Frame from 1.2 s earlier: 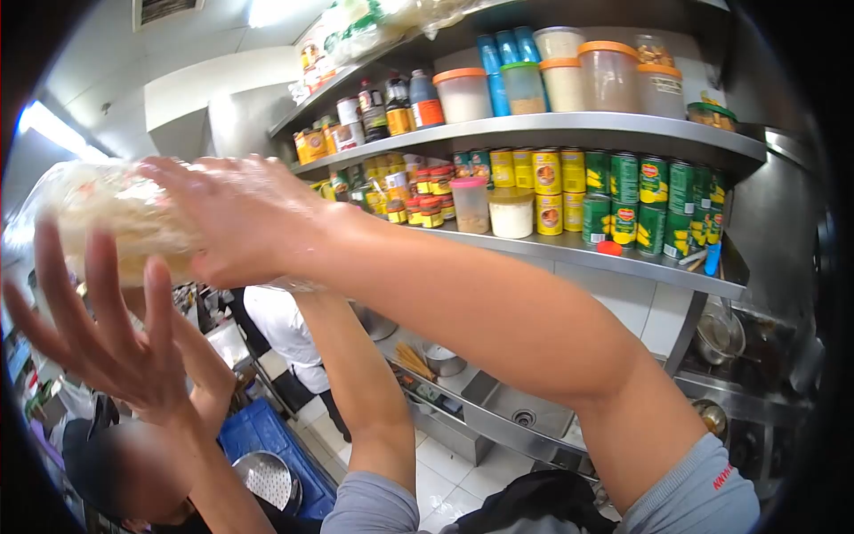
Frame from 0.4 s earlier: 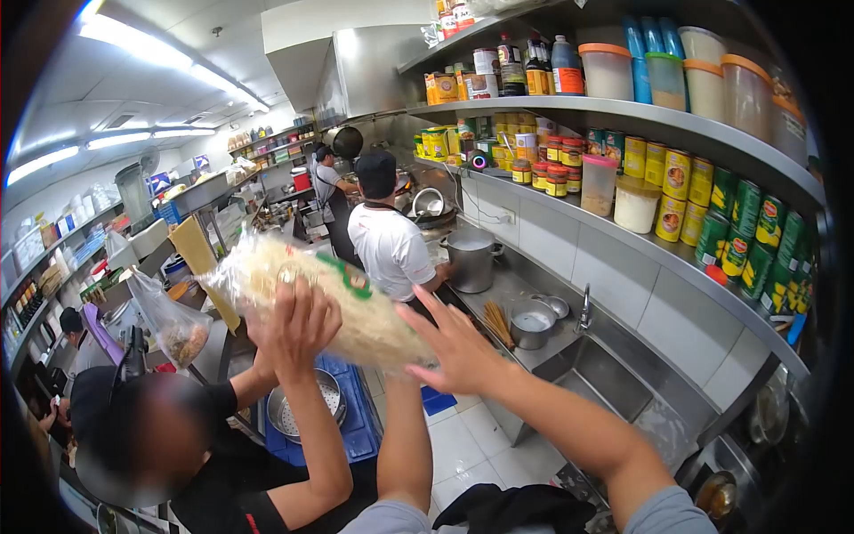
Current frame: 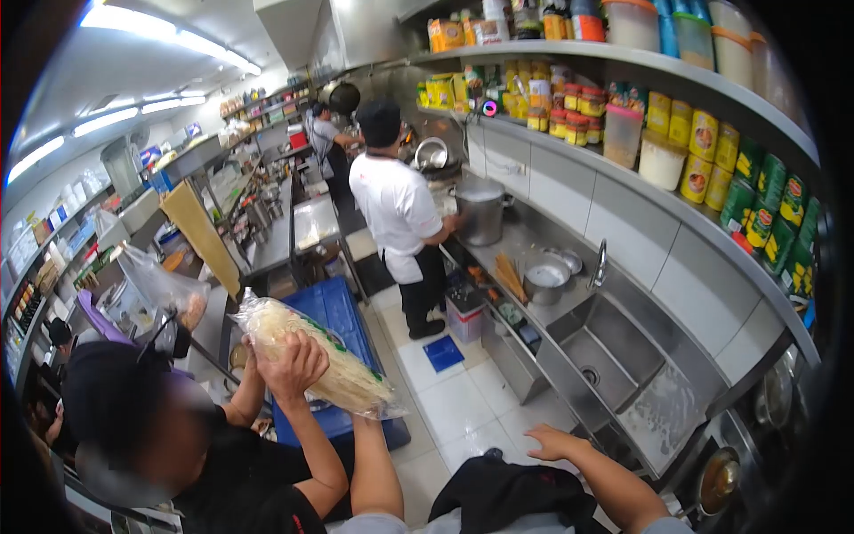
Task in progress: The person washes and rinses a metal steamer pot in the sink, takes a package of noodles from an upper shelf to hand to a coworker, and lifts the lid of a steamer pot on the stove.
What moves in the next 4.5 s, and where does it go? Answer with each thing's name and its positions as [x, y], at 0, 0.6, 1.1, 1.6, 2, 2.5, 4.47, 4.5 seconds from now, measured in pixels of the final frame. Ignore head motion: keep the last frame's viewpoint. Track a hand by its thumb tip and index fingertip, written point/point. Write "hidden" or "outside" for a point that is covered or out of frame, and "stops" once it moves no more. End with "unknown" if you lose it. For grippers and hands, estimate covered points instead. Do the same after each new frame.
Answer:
clear plastic package of noodles: [318, 358] [278, 417] hidden hidden hidden hidden hidden hidden
frying pan with black handle: [718, 482] [718, 482] [718, 482] [718, 482] [718, 482] [718, 482] [730, 467] [729, 462]
metal ladle with wooden handle: hidden [700, 500] [700, 500] [700, 500] [700, 500] [700, 500] [700, 467] [699, 462]
left hand: [334, 377]/[345, 357] [419, 503]/[421, 502] [415, 491]/[414, 489] [487, 397]/[482, 398] [652, 470]/[664, 460] [636, 382]/[637, 372] [607, 361]/[607, 361] [606, 359]/[604, 358]
right hand: [529, 452]/[526, 431] [571, 515]/[567, 516] [566, 504]/[567, 502] outside outside outside [675, 504]/[673, 509] [675, 500]/[673, 505]

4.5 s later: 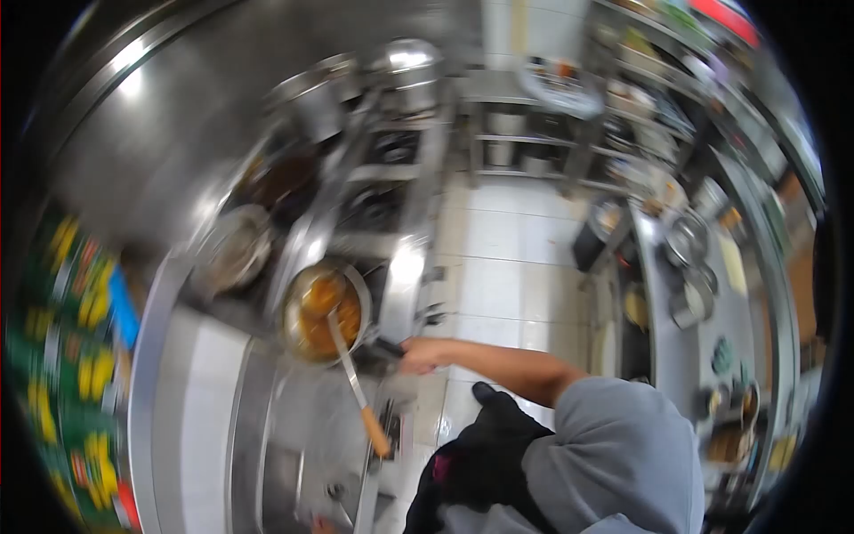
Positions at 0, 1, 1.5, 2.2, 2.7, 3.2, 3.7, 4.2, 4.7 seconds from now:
frying pan with black handle: [327, 314] [307, 513] [341, 490] hidden hidden hidden hidden hidden hidden
metal ladle with wooden handle: [346, 358] [330, 530] hidden hidden hidden hidden hidden hidden hidden
domed steel steamer lid: [410, 57] [410, 57] [410, 57] [410, 57] [410, 57] [403, 65] [397, 56] [396, 76] [399, 81]
left hand: [320, 515]/[318, 512] [317, 533]/[321, 531] [322, 516]/[321, 521] [423, 392]/[421, 402] [454, 320]/[458, 329] [503, 237]/[509, 242] [551, 217]/[555, 218] [558, 219]/[560, 218] [554, 200]/[558, 205]
right hand: [403, 368]/[407, 362] [358, 519]/[360, 513] [373, 497]/[379, 494] [432, 207]/[427, 206] [413, 43]/[412, 44] [393, 38]/[392, 37] [394, 23]/[395, 25] [392, 39]/[391, 37] [450, 130]/[452, 134]

